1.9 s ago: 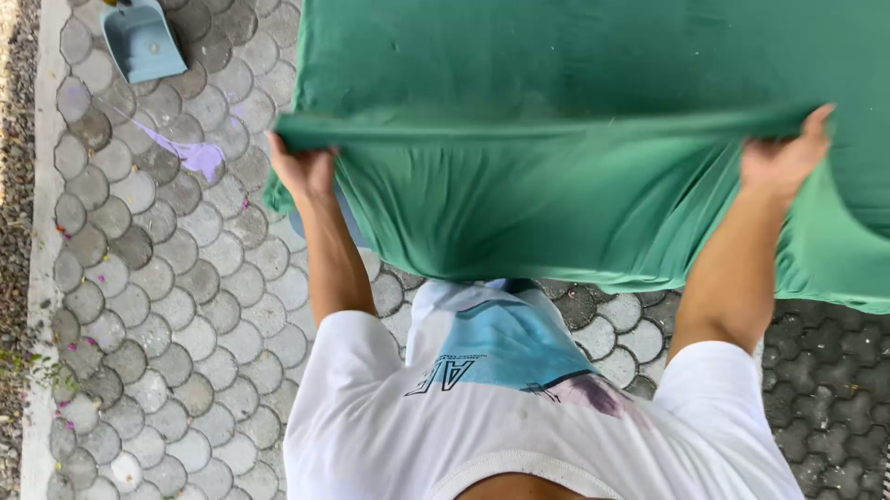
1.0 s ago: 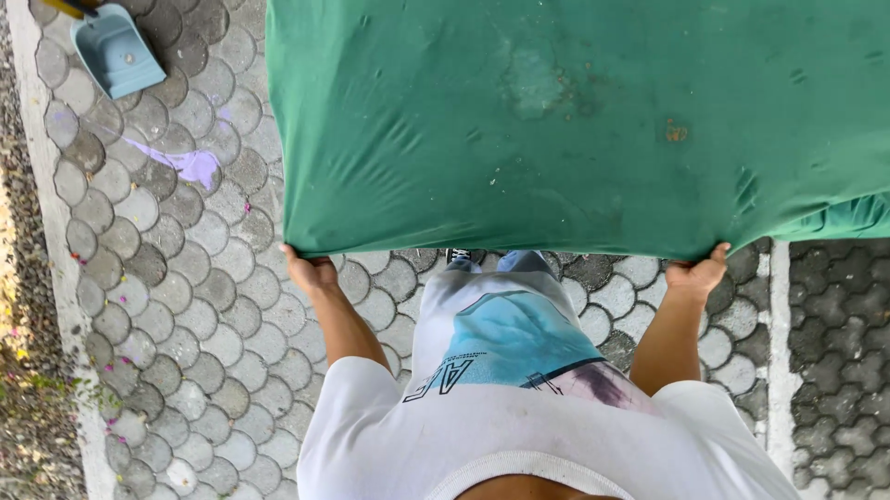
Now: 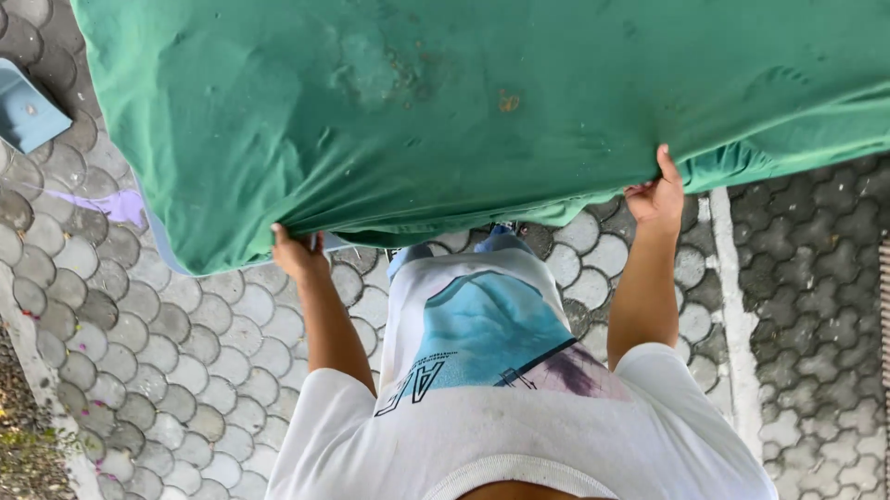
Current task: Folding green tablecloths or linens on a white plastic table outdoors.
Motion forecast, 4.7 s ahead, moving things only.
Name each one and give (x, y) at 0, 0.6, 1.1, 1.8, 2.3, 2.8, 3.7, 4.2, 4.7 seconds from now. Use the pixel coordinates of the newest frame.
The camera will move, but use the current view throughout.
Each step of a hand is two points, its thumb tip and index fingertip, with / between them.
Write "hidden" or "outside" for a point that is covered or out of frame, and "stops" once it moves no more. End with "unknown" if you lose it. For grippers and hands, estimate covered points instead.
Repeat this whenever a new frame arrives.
green tablecloth: (459, 104) (489, 75) outside (497, 69) (459, 64) (369, 96) (383, 97) (413, 14) (413, 14)
left hand: (272, 221)/(284, 227) (335, 217)/(345, 225) (222, 112)/(248, 106) (312, 231)/(306, 236) (249, 196)/(247, 208) (158, 248)/(170, 249) (159, 212)/(111, 207) (587, 170)/(603, 164) (743, 140)/(750, 137)
right hand: (668, 146)/(655, 162) (610, 176)/(629, 179) outside (671, 147)/(694, 166) (398, 189)/(402, 162) (354, 246)/(353, 241) (348, 250)/(342, 241) (593, 259)/(594, 247) (813, 248)/(809, 245)

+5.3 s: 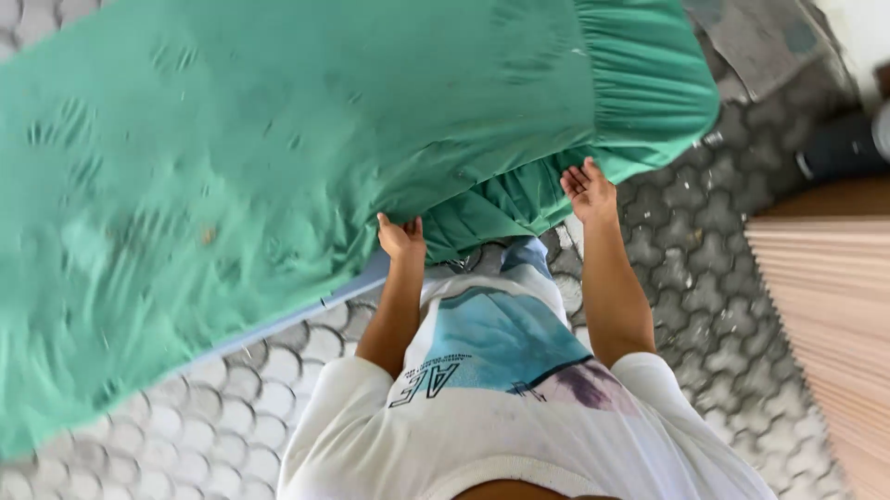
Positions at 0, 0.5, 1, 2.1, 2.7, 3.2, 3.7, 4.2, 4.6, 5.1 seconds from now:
green tablecloth: (292, 167) (355, 149) (342, 113) (422, 111) (462, 103) (494, 75) (518, 55) (485, 38) (468, 26) (483, 20)
left hand: (374, 209)/(390, 220) (365, 216)/(381, 207) (288, 171)/(297, 142) (510, 156)/(501, 152) (596, 105)/(582, 109) (618, 94)/(612, 99) (612, 124)/(605, 125) (561, 156)/(565, 154) (571, 142)/(573, 147) (609, 135)/(617, 126)
right hand: (591, 158)/(584, 168) (649, 80)/(629, 90) outside (687, 130)/(722, 96) (718, 84)/(726, 79) (711, 33)/(706, 35) outside outside outside outside

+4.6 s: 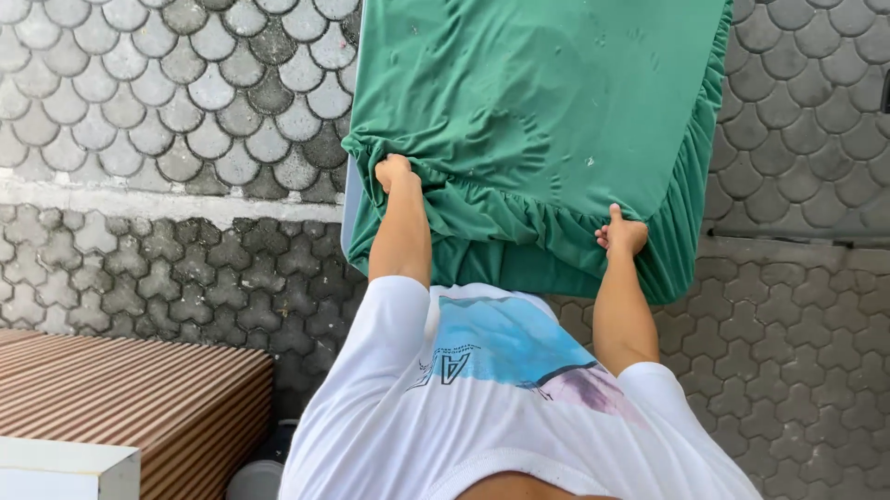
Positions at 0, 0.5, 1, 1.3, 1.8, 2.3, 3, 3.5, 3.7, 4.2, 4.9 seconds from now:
green tablecloth: (535, 125) (523, 108) (538, 109) (539, 126) (539, 150) (512, 157) (525, 127) (525, 127) (525, 127) (525, 127) (542, 119)
left hand: (389, 153)/(387, 165) (368, 162)/(373, 174) (382, 169)/(398, 172) (216, 6)/outside (301, 219)/(319, 196) (294, 255)/(297, 256) (339, 170)/(307, 156) (383, 168)/(365, 147) (454, 169)/(437, 139) (638, 197)/(624, 183) (633, 190)/(629, 189)
right hand: (617, 204)/(611, 222) (657, 220)/(652, 237) (640, 222)/(630, 213) (881, 18)/(853, 21) (718, 264)/(706, 243) (612, 279)/(630, 283) (599, 257)/(636, 241) (583, 256)/(612, 245) (607, 260)/(623, 249) (634, 284)/(627, 285) (812, 239)/(806, 233)

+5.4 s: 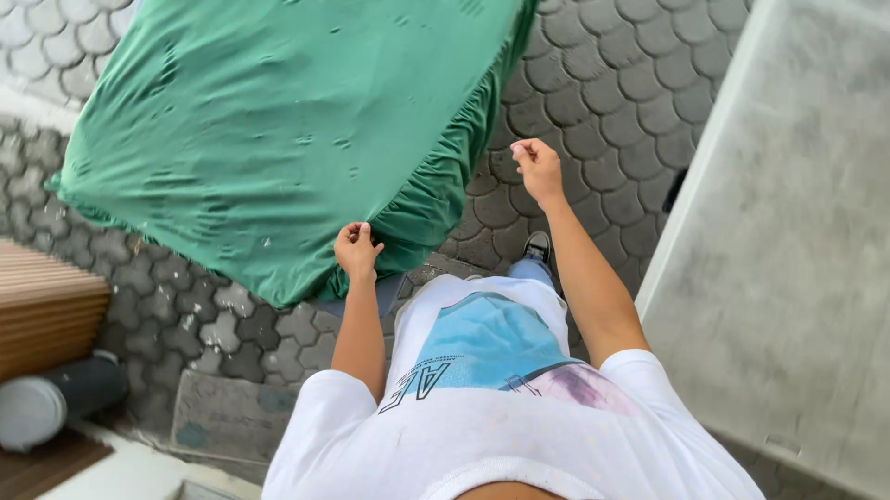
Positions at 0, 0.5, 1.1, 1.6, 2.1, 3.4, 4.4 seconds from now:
green tablecloth: (299, 132) (389, 109) (399, 13) outside outside outside outside
left hand: (363, 225)/(363, 226) (360, 236)/(367, 245) (377, 239)/(379, 257) (334, 252)/(335, 242) (246, 257)/(240, 236) outside outside
right hand: (517, 150)/(514, 147) (532, 39)/(533, 37) (530, 15)/(535, 19) outside outside outside outside

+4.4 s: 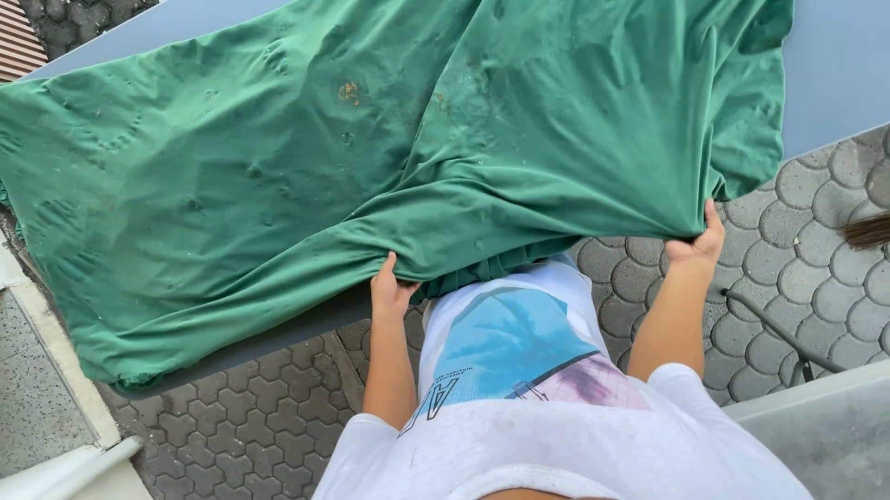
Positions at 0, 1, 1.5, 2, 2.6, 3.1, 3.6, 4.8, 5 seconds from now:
green tablecloth: (403, 153) (480, 122) (450, 164) (495, 138) (663, 70) (701, 37) (744, 32) outside outside
left hand: (389, 254)/(400, 252) (387, 257)/(401, 238) (445, 290)/(418, 308) (775, 131)/(770, 114) (832, 61)/(797, 49) (861, 20)/(847, 7) (831, 70)/(820, 99) (791, 65)/(792, 104) (835, 30)/(826, 57)
right hand: (711, 201)/(699, 191) outside (769, 198)/(790, 185) (817, 136)/(837, 130) outside outside outside outside outside

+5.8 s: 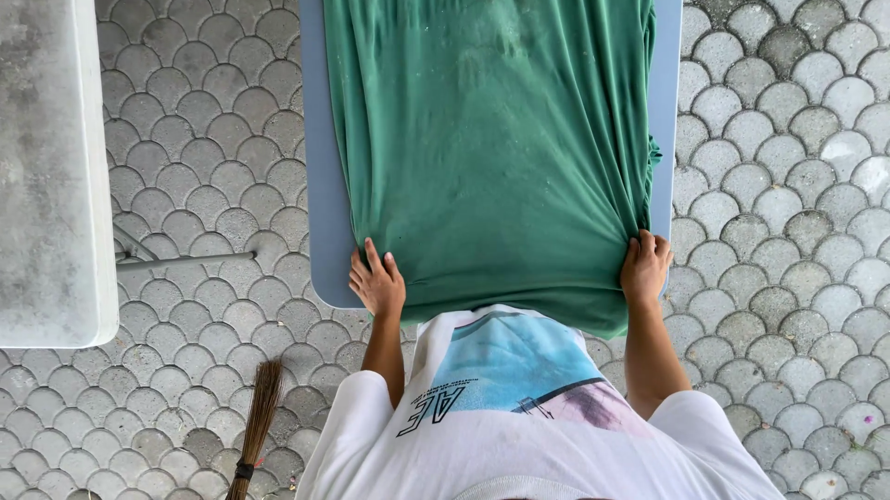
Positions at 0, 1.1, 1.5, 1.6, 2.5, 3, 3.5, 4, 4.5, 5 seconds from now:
green tablecloth: (498, 153) (505, 160) (495, 151) (499, 130) (491, 178) (494, 165) (499, 161) (495, 162) (492, 153) (494, 128)
left hand: (387, 254)/(368, 239) (396, 227)/(390, 207) (353, 162)/(342, 144) (337, 149)/(317, 136) (359, 187)/(339, 198) (355, 165)/(360, 172) (408, 233)/(386, 216) (364, 233)/(372, 244) (372, 158)/(370, 168) (421, 158)/(403, 133)
right hand: (630, 241)/(638, 233) (614, 209)/(631, 180) (691, 116)/(685, 99) (733, 98)/(730, 74) (620, 201)/(640, 204) (638, 184)/(630, 187) (631, 234)/(639, 222) (627, 246)/(618, 259) (606, 171)/(619, 170) (566, 159)/(584, 134)

